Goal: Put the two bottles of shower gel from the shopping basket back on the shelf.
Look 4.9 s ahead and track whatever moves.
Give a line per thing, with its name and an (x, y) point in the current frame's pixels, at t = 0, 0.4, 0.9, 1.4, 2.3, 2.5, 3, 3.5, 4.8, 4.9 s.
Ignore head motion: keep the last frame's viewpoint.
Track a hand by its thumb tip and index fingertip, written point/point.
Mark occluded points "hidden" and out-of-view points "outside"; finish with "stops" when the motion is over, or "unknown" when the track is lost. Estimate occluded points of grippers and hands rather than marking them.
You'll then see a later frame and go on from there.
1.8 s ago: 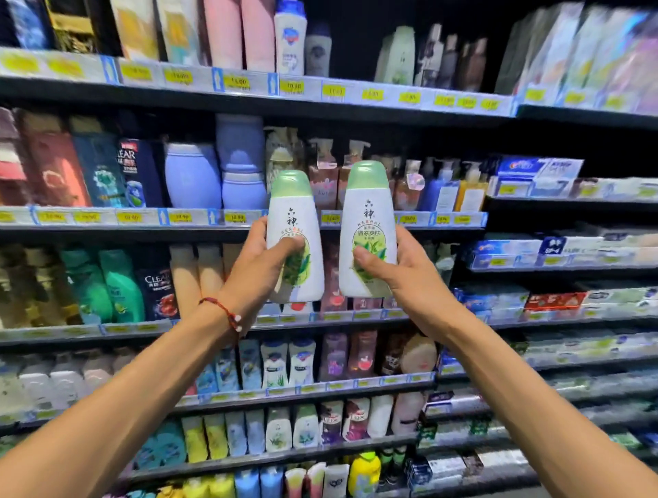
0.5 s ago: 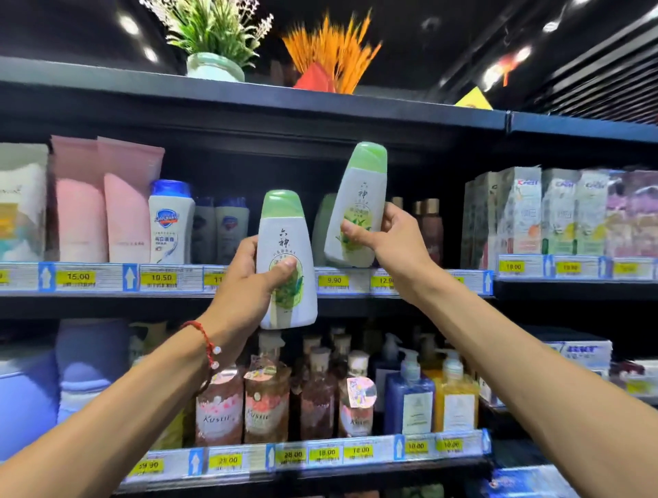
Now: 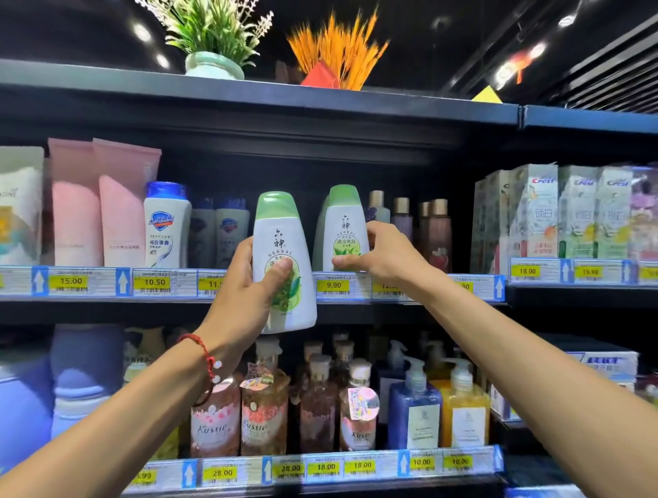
white Liushen shower gel bottle with green cap: (283, 263) (285, 266) (295, 255) (343, 210) (341, 229) (342, 229) (342, 229) (342, 229) hidden hidden
left hand: (285, 258)/(277, 236) (287, 263)/(281, 236) (303, 254)/(290, 218) (353, 215)/(337, 192) (349, 237)/(328, 233) (350, 238)/(330, 239) (337, 258)/(324, 230) (234, 422)/(244, 355) unknown
right hand: (330, 262)/(349, 243) (332, 268)/(358, 243) (350, 261)/(364, 233) (373, 318)/(383, 268) (374, 316)/(386, 269) (374, 316)/(386, 269) (375, 316)/(388, 268) (304, 422)/(317, 356) unknown

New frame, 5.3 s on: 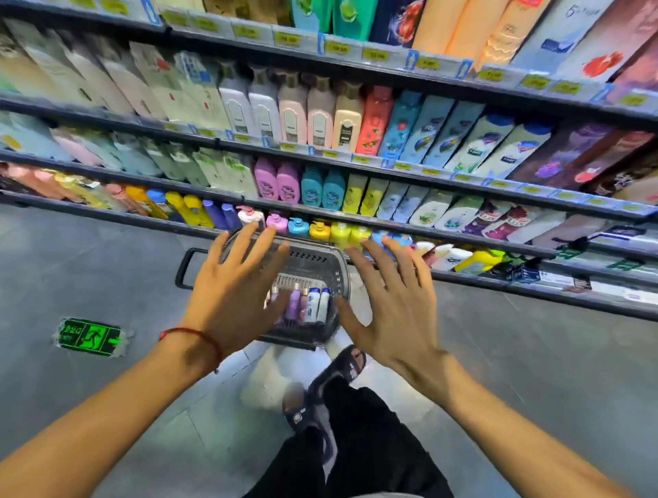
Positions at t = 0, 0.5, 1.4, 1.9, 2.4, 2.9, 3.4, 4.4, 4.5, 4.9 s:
left hand: (281, 287)/(275, 247) (268, 251)/(263, 225) (255, 287)/(259, 271) (277, 299)/(280, 286) (280, 305)/(283, 291) (282, 305)/(284, 294) (291, 302)/(291, 292) (311, 313)/(309, 308) stops
right hand: (342, 288)/(354, 246) (306, 255)/(314, 231) (284, 290)/(299, 277) (303, 301)/(319, 291) (313, 308)/(324, 306) (308, 308)/(318, 313) (321, 295)/(322, 299) (323, 301)/(323, 303) stops

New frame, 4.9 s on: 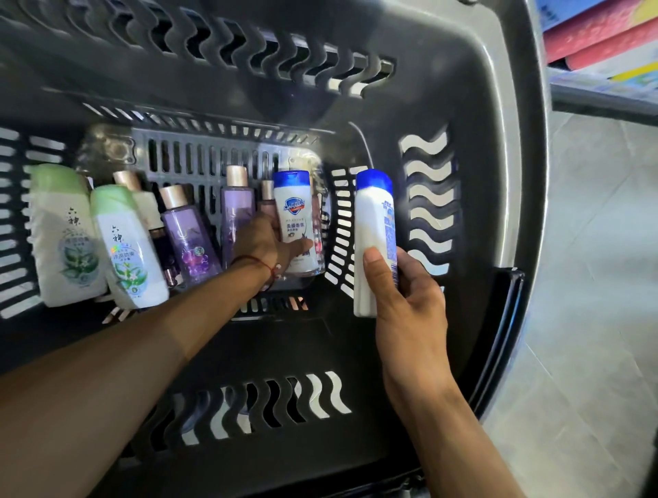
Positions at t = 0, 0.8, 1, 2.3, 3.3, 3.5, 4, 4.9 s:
white Safeguard shower gel bottle with blue cap: (374, 242) (390, 260) hidden hidden hidden hidden hidden hidden
white Safeguard shower gel bottle with blue cap: (297, 222) (271, 253) (231, 293) hidden hidden hidden hidden hidden
left hand: (308, 245)/(288, 227) (284, 294)/(259, 256) (279, 374)/(258, 286) unknown
right hand: (372, 252)/(364, 244) (391, 277)/(368, 263) (571, 447)/(454, 352) unknown

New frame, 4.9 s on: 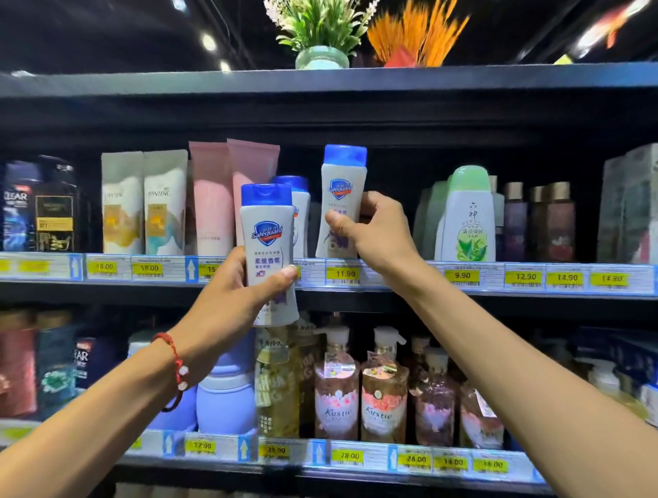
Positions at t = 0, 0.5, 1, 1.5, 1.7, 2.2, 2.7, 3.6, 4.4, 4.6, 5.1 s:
white Safeguard shower gel bottle with blue cap: (340, 202) (332, 219) (337, 221) (337, 221) (337, 221) (337, 221) hidden hidden hidden hidden hidden
white Safeguard shower gel bottle with blue cap: (269, 255) (270, 253) (270, 239) (304, 198) (320, 196) (325, 196) (336, 213) (334, 221) (326, 221) (326, 221) hidden
left hand: (292, 271)/(284, 253) (291, 268)/(283, 247) (294, 254)/(285, 232) (335, 222)/(310, 200) (341, 224)/(310, 199) (341, 212)/(313, 196) (346, 228)/(322, 223) (350, 239)/(319, 238) (279, 368)/(272, 316) (238, 441)/(237, 377) outside
right hand: (326, 217)/(337, 209) (316, 242)/(339, 224) (342, 264)/(353, 237) (360, 310)/(369, 256) (364, 309)/(371, 256) (371, 310)/(376, 258) (381, 314)/(383, 260) (382, 310)/(384, 257) (323, 381)/(334, 323) (286, 450)/(306, 386) outside

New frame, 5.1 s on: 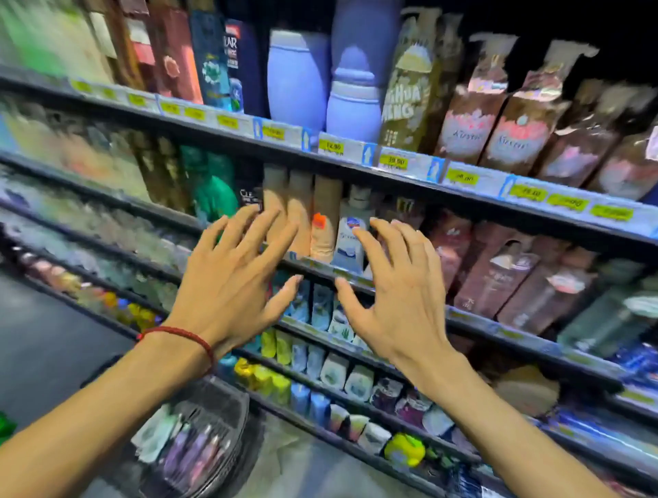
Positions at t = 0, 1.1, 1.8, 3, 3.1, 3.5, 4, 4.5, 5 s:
left hand: (292, 278)/(283, 226) (90, 368)/(101, 326) (93, 335)/(106, 315) (114, 403)/(132, 382) (114, 405)/(133, 384) (118, 408)/(135, 389) (120, 412)/(137, 394) (122, 421)/(141, 402) (127, 423)/(144, 404)
right hand: (344, 276)/(363, 233) (130, 368)/(157, 334) (121, 342)/(146, 325) (148, 413)/(169, 403) (150, 415)/(170, 405) (145, 440)/(165, 439) (147, 452)/(164, 451) (154, 450)/(164, 450) (156, 440)/(167, 442)

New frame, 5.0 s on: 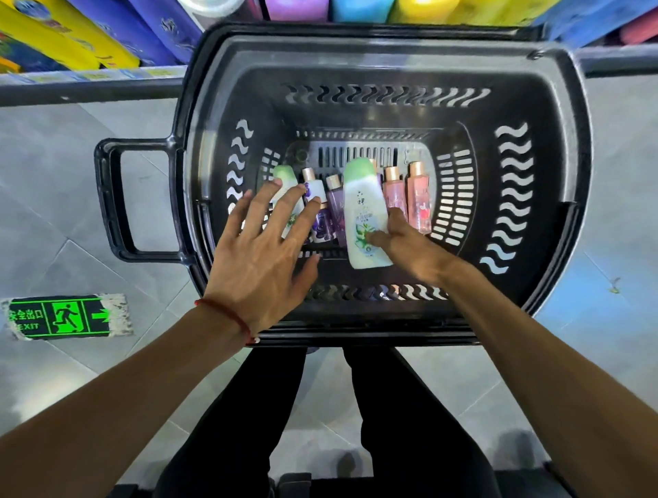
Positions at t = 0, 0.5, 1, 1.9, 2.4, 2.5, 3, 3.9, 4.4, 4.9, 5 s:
white Liushen shower gel bottle with green cap: (366, 214) (384, 208) (369, 193) (384, 196) (460, 198) (498, 204) hidden hidden hidden hidden hidden
white Liushen shower gel bottle with green cap: (288, 197) (288, 197) (288, 197) (303, 204) (364, 203) (377, 205) hidden hidden hidden hidden hidden
left hand: (309, 251)/(303, 199) (318, 231)/(303, 190) (307, 219)/(276, 200) (318, 227)/(298, 220) (372, 253)/(354, 218) (394, 276)/(368, 222) unknown
right hand: (365, 233)/(373, 220) (364, 217)/(385, 203) (355, 200)/(366, 185) (372, 199)/(383, 191) (428, 205)/(440, 189) (461, 217)/(477, 195) unknown

